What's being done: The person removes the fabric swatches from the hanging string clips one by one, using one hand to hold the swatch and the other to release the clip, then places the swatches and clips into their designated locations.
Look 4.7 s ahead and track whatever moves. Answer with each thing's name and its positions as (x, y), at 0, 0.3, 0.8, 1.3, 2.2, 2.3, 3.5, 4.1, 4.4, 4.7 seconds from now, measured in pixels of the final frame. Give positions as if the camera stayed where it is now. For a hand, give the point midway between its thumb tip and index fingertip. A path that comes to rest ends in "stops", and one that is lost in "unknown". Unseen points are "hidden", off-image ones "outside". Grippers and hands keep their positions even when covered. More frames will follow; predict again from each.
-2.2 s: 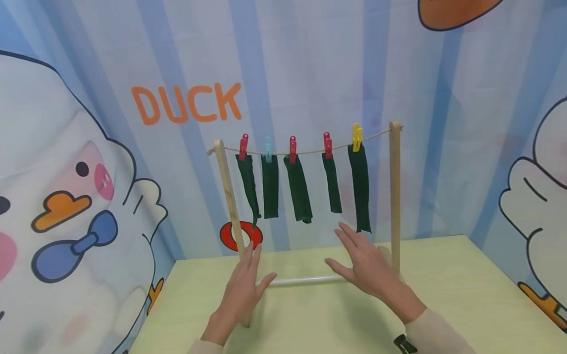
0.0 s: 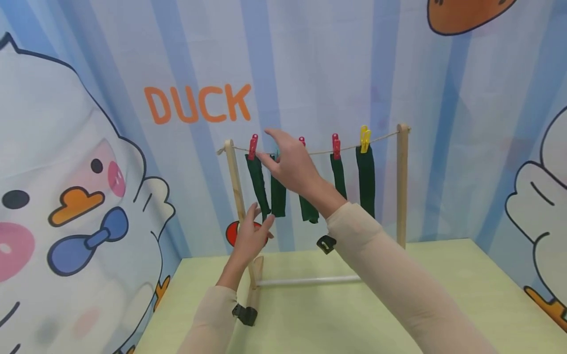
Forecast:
narrow green fabric strip: (259, 186) (259, 186) (257, 186) (257, 185) (258, 186) (257, 185) (260, 202) (261, 204) (261, 221) (263, 230)
red clothespin: (253, 147) (253, 147) (253, 147) (253, 147) (254, 146) (254, 145) (253, 147) (267, 148) (291, 175) (317, 194)
left hand: (265, 205) (264, 200) (262, 193) (260, 191) (264, 196) (264, 195) (264, 198) (264, 201) (262, 212) (265, 222)
right hand: (262, 146) (256, 143) (250, 141) (252, 140) (248, 148) (248, 150) (254, 139) (265, 149) (285, 175) (308, 193)

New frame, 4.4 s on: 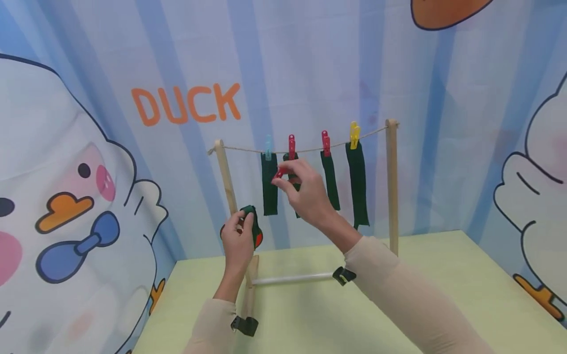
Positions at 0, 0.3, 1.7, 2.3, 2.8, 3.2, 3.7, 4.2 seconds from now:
narrow green fabric strip: (253, 220) (256, 228) (268, 275) (273, 291) (278, 308) (276, 314) (269, 318) (269, 318)
red clothespin: (280, 173) (307, 191) (383, 275) (398, 321) (405, 334) stops
left hand: (255, 211) (258, 221) (267, 256) (272, 273) (278, 285) (275, 290) (268, 296) (268, 304)
right hand: (275, 173) (299, 190) (364, 259) (380, 301) (386, 313) (386, 313) (390, 315) (390, 314)

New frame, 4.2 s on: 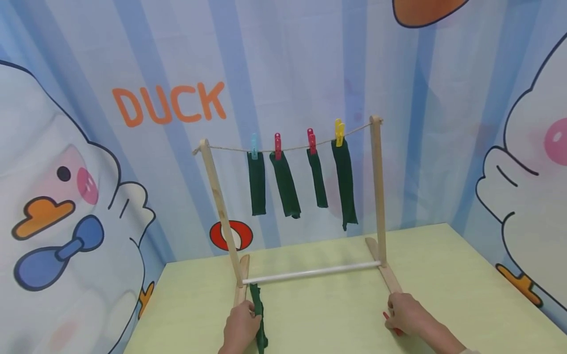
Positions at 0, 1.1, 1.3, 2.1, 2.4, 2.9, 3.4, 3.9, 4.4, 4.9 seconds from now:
left hand: (259, 303) (258, 306) (258, 306) (252, 281) (250, 263) (250, 234) (249, 212) (253, 201) (256, 195) (258, 192)
right hand: (379, 307) (381, 309) (380, 308) (357, 267) (343, 249) (317, 218) (299, 200) (274, 178) (260, 165) (254, 153)

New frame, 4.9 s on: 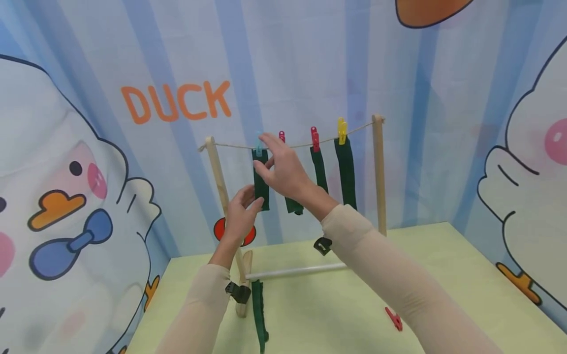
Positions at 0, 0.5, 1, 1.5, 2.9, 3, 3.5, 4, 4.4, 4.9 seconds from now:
wide green fabric strip: (261, 182) (262, 182) (265, 183) (266, 183) (265, 182) (265, 182) (268, 194) stops
right hand: (258, 151) (257, 143) (257, 137) (255, 140) (257, 143) (256, 142) (256, 137) (254, 134) (250, 136) (259, 148)

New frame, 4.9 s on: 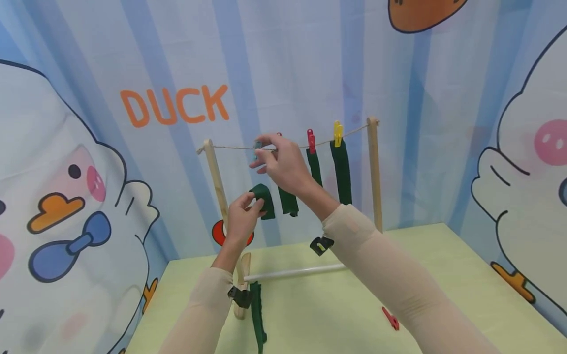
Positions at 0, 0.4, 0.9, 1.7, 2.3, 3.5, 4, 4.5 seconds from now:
wide green fabric strip: (265, 200) (263, 206) (264, 222) (271, 263) (278, 282) (276, 315) stops
light blue clothespin: (258, 149) (283, 171) (324, 203) (375, 258) (396, 285) (412, 325) stops
left hand: (265, 195) (264, 202) (263, 218) (268, 252) (273, 269) (275, 295) stops
right hand: (257, 150) (282, 169) (319, 200) (362, 250) (382, 273) (394, 301) stops

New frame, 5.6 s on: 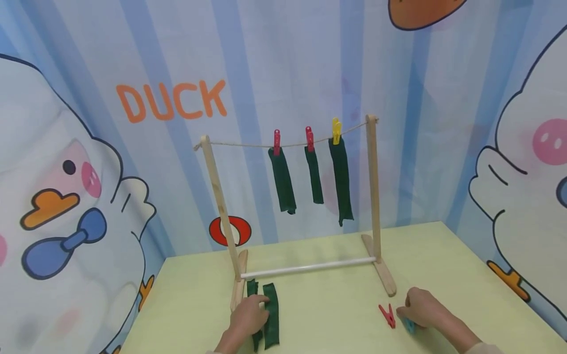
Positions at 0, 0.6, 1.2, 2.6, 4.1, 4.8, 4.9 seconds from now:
left hand: (269, 296) (269, 284) (272, 270) (275, 214) (282, 185) (281, 179) (282, 179)
right hand: (392, 301) (391, 285) (373, 256) (326, 206) (289, 161) (279, 144) (279, 142)

